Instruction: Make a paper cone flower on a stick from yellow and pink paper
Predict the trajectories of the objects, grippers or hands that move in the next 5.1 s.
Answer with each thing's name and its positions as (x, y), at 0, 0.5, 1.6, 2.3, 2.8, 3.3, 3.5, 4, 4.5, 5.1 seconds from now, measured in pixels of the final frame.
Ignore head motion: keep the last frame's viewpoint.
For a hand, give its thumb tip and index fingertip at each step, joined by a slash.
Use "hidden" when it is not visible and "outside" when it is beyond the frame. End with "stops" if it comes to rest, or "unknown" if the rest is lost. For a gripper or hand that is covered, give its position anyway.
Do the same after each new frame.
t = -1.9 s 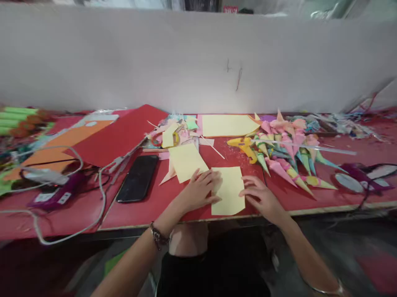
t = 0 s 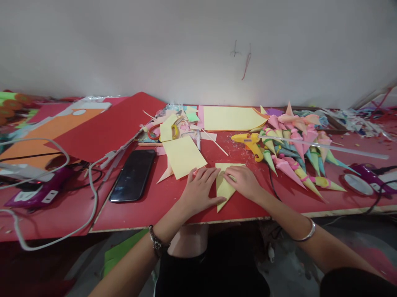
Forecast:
left hand: (225, 199)/(221, 170) (226, 203)/(221, 174) (221, 211)/(223, 182) (218, 220)/(227, 200) (220, 213)/(221, 211) (222, 209)/(224, 186) (221, 211)/(224, 186) (217, 212)/(224, 186) (218, 212)/(224, 186) (218, 221)/(224, 189)
right hand: (224, 175)/(228, 180) (224, 175)/(229, 179) (224, 174)/(228, 179) (224, 174)/(228, 178) (224, 174)/(228, 178) (224, 174)/(228, 179) (224, 175)/(227, 177) (237, 213)/(220, 207) (254, 192)/(242, 183) (248, 191)/(237, 179)

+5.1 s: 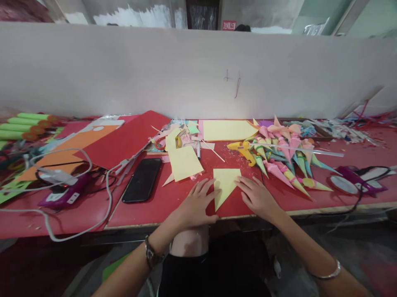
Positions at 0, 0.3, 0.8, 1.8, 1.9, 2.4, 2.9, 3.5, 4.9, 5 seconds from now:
yellow folding paper sheet: (225, 185) (225, 183) (226, 191) (219, 196) (219, 196) (218, 197) (218, 197) (218, 197) (226, 201) (229, 197)
left hand: (217, 220)/(222, 191) (231, 224)/(230, 195) (228, 224)/(228, 199) (209, 210)/(204, 212) (209, 210)/(202, 211) (198, 204)/(208, 190) (197, 217)/(213, 210) (189, 219)/(204, 213) (220, 201)/(221, 193) (220, 200)/(222, 192)
right hand: (244, 192)/(233, 182) (235, 206)/(229, 191) (230, 225)/(223, 209) (224, 208)/(227, 210) (224, 205)/(226, 206) (224, 202)/(232, 207) (223, 201)/(230, 205) (235, 211)/(216, 207) (232, 188)/(228, 195) (236, 184)/(228, 190)

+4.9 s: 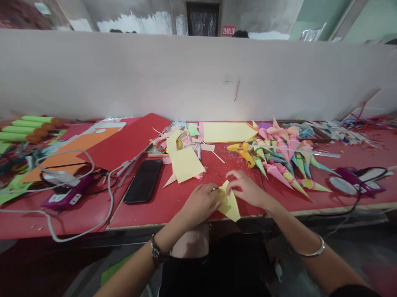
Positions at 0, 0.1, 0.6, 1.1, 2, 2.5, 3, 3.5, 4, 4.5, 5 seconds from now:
yellow folding paper sheet: (227, 202) (230, 198) (228, 198) (228, 200) (220, 196) (220, 190) (206, 187) (215, 188) (216, 185) (218, 191) (223, 200)
yellow paper strip: hidden hidden hidden (237, 201) (240, 199) (258, 200) (215, 186) (192, 157) (176, 137) stops
left hand: (220, 201)/(222, 194) (220, 201)/(222, 193) (223, 200)/(222, 186) (224, 199)/(223, 188) (226, 206)/(230, 191) (227, 198)/(231, 186) (208, 169)/(208, 173) unknown
right hand: (233, 189)/(228, 196) (237, 185)/(229, 191) (231, 182)/(228, 177) (235, 187)/(230, 188) (244, 197)/(238, 199) (261, 199)/(254, 197) (223, 179)/(220, 175) (212, 194)/(216, 175) (220, 191)/(218, 171) (230, 194)/(219, 195) (235, 203)/(225, 204)

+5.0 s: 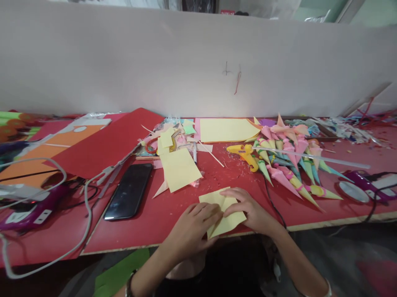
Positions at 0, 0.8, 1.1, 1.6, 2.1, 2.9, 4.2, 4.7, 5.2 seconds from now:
yellow folding paper sheet: (222, 211) (219, 205) (219, 204) (218, 204) (221, 211) (219, 207) (222, 203) stops
left hand: (216, 236)/(225, 216) (209, 215)/(208, 219) (206, 208)/(204, 217) (205, 208)/(202, 214) (203, 221)/(211, 219) (202, 214)/(197, 223) (234, 251)/(236, 213) (218, 251)/(223, 215) (234, 255)/(234, 213)
right hand: (236, 215)/(225, 218) (232, 205)/(235, 214) (231, 202)/(236, 210) (230, 200)/(236, 209) (236, 216)/(230, 218) (237, 206)/(242, 216) (240, 204)/(242, 213) stops

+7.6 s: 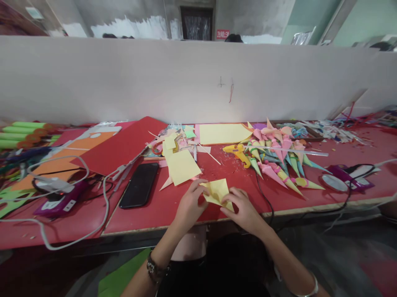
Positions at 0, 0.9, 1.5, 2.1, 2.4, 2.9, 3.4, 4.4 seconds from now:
yellow folding paper sheet: (216, 192) (212, 185) (212, 179) (211, 181) (211, 182) (209, 191) stops
left hand: (204, 199)/(208, 197) (204, 192)/(199, 194) (208, 188)/(208, 194) (208, 190)/(208, 193) (208, 191)/(210, 193) (215, 203)/(211, 197) (208, 193)/(210, 196) (211, 191)/(214, 197)
right hand: (224, 208)/(221, 203) (223, 185)/(226, 180) (215, 185)/(214, 189) (212, 191)/(212, 189) (211, 192)/(210, 190) (209, 198)/(203, 193) (209, 196)/(206, 196) (215, 188)/(216, 198)

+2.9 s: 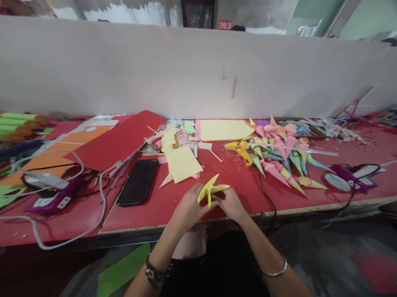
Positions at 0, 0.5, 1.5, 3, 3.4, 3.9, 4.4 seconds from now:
left hand: (216, 201)/(212, 195) (209, 191)/(211, 194) (212, 190)/(215, 196) (206, 199)/(196, 211) (203, 194)/(196, 207) (204, 192)/(195, 211) (200, 189)/(195, 205)
right hand: (210, 196)/(204, 191) (211, 194)/(207, 194) (217, 186)/(217, 196) (210, 194)/(214, 203) (213, 191)/(216, 202) (210, 194)/(208, 200) (208, 202)/(203, 192)

